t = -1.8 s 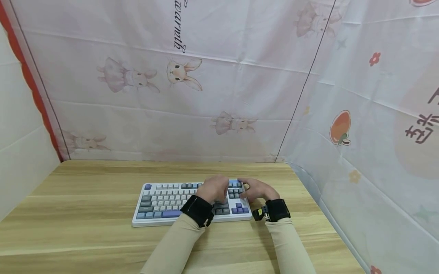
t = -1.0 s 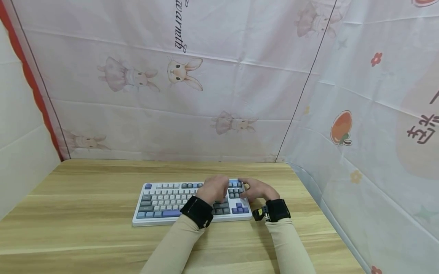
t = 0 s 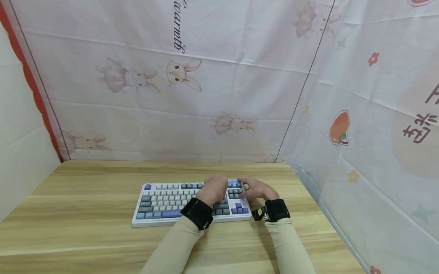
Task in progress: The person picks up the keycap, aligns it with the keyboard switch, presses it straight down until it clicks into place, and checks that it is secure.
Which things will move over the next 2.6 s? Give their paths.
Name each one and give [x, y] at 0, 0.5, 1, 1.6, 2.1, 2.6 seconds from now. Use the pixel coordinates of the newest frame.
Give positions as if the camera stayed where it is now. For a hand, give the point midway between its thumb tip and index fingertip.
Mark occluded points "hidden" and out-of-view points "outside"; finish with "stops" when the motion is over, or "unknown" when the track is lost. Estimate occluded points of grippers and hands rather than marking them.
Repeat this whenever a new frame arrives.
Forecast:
left hand: [220, 199] [220, 197] [220, 195] [216, 198] [210, 185] [191, 179]

